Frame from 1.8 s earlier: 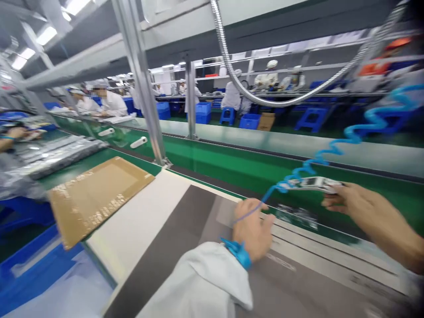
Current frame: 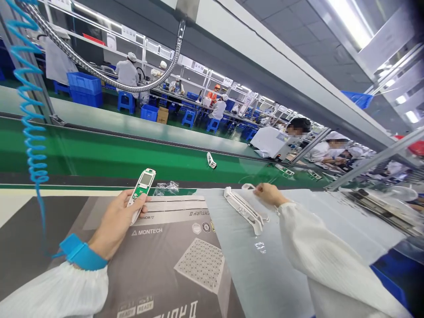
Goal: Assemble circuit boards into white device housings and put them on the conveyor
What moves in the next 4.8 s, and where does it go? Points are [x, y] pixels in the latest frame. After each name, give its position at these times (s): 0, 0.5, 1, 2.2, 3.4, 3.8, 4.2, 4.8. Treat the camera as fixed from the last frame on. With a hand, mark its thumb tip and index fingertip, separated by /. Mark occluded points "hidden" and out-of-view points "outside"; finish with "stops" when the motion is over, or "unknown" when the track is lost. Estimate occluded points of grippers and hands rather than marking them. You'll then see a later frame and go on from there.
white housing with circuit board: [140, 192] [160, 198] [164, 199] [119, 184] [67, 151] stops
white housing with circuit board: [211, 160] [211, 160] [211, 160] [211, 160] [204, 176] [173, 198] [159, 202] [140, 192]
white plastic front cover: [250, 188] [164, 205] [160, 207] [121, 181] [67, 150] stops
left hand: [150, 192]/[147, 195] [158, 204]/[159, 195] [162, 207]/[164, 195] [124, 180]/[118, 181] [163, 179]/[167, 167] [164, 199]/[161, 197] [156, 208]/[163, 203] [140, 196]/[143, 198]
right hand: [254, 191]/[258, 192] [168, 192]/[168, 186] [170, 195]/[170, 187] [165, 194]/[160, 195] [183, 184]/[167, 190] [167, 195]/[162, 189] [172, 195]/[170, 196] [178, 185]/[179, 188]

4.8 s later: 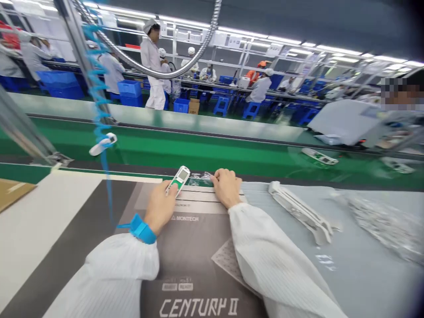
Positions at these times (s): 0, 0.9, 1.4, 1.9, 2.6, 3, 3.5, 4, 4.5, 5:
white housing with circuit board: [178, 182] [176, 180] [211, 202] [199, 191] [226, 208] [200, 195] [173, 180] [148, 145] stops
white plastic front cover: hidden [220, 210] [207, 209] [199, 199] [226, 216] [200, 200] [174, 178] [148, 144] stops
left hand: [176, 185]/[180, 188] [181, 178]/[179, 178] [199, 208]/[203, 197] [198, 201]/[198, 190] [229, 225]/[211, 213] [207, 200]/[206, 187] [174, 176]/[168, 180] [149, 162]/[150, 157] [168, 183]/[168, 175] [169, 183]/[168, 177]
right hand: [213, 177]/[214, 180] [225, 210]/[216, 209] [213, 216]/[213, 196] [210, 195]/[214, 180] [231, 181]/[228, 194] [207, 187]/[198, 189] [209, 183]/[199, 183] [206, 184]/[198, 184] [194, 202]/[197, 186] [194, 201]/[195, 189]

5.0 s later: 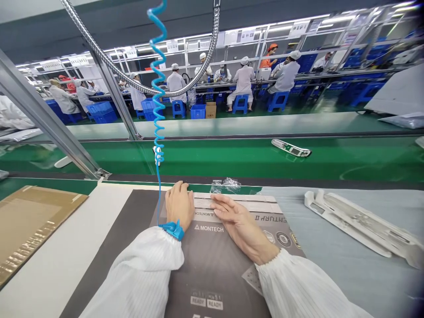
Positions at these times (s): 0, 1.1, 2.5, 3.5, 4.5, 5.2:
white housing with circuit board: [291, 148] [291, 148] [291, 148] [291, 148] [217, 185] [200, 182]
left hand: [190, 192]/[189, 185] [190, 192]/[188, 186] [195, 203]/[194, 169] [188, 196]/[189, 174] [208, 195]/[208, 189] [201, 188]/[203, 195]
right hand: [216, 211]/[216, 197] [215, 211]/[216, 197] [243, 189]/[229, 210] [238, 153]/[238, 148] [223, 169]/[219, 168] [236, 188]/[236, 193]

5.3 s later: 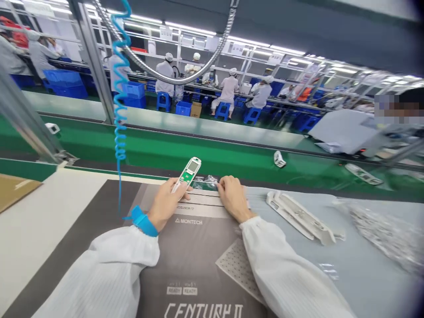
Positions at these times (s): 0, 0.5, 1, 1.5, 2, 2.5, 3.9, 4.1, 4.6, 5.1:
white housing with circuit board: [187, 175] [187, 180] [190, 180] [204, 187] [233, 204] [211, 197] [100, 138] stops
white housing with circuit board: [279, 159] [279, 159] [279, 159] [279, 159] [279, 159] [279, 159] [279, 159] [279, 159] [206, 151] [199, 196]
white plastic front cover: hidden [295, 206] [294, 212] [206, 193] [238, 210] [214, 201] [100, 137] stops
left hand: [190, 180]/[189, 186] [199, 188]/[191, 184] [202, 197]/[194, 184] [204, 195]/[206, 187] [228, 224]/[214, 211] [215, 204]/[216, 189] [171, 189]/[174, 180] [169, 188]/[171, 179] [173, 185]/[173, 176] [199, 198]/[203, 198]
right hand: [220, 185]/[221, 186] [294, 210]/[294, 218] [287, 200]/[291, 200] [211, 188]/[206, 185] [244, 181]/[232, 199] [216, 192]/[208, 190] unknown

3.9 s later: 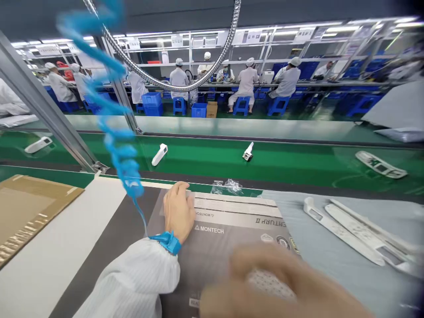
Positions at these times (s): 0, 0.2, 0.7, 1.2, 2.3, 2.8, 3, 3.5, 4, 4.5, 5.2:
white housing with circuit board: [248, 151] [248, 151] [226, 154] [218, 204] [197, 191] [203, 189] [215, 197] [231, 206] [232, 206] [222, 205] [183, 155]
white plastic front cover: [342, 231] [342, 231] [342, 231] [342, 231] [341, 239] [221, 215] [218, 215] [236, 212] [236, 213] [222, 210] [184, 154]
left hand: [188, 196]/[190, 186] [186, 195]/[187, 185] [190, 192]/[189, 182] [216, 207]/[222, 207] [205, 189]/[201, 190] [203, 194]/[202, 184] [211, 206]/[212, 195] [224, 217]/[227, 204] [225, 216]/[218, 206] [219, 211]/[216, 197] [182, 181]/[179, 169]

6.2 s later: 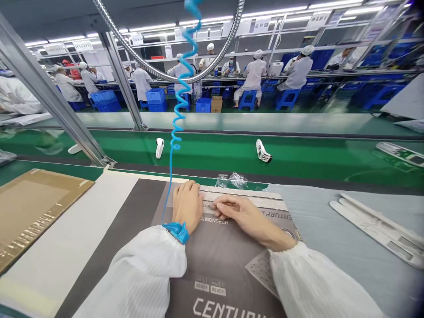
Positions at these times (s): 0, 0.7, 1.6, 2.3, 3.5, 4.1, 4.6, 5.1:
white housing with circuit board: [263, 151] [237, 150] [204, 183] [205, 181] [205, 187] [190, 178] [192, 179] [202, 178]
white plastic front cover: hidden hidden hidden hidden [367, 230] [367, 230] [386, 221] [219, 211]
left hand: [201, 193]/[202, 189] [204, 189]/[204, 181] [205, 185]/[209, 192] [208, 190]/[210, 193] [212, 192]/[213, 197] [196, 179]/[198, 185] [198, 176]/[200, 183] [199, 173]/[203, 174]
right hand: [218, 202]/[214, 203] [250, 149]/[247, 147] [232, 188]/[233, 194] [219, 181]/[225, 195] [223, 174]/[218, 180] [241, 177]/[243, 176] [400, 213]/outside [231, 205]/[224, 204]

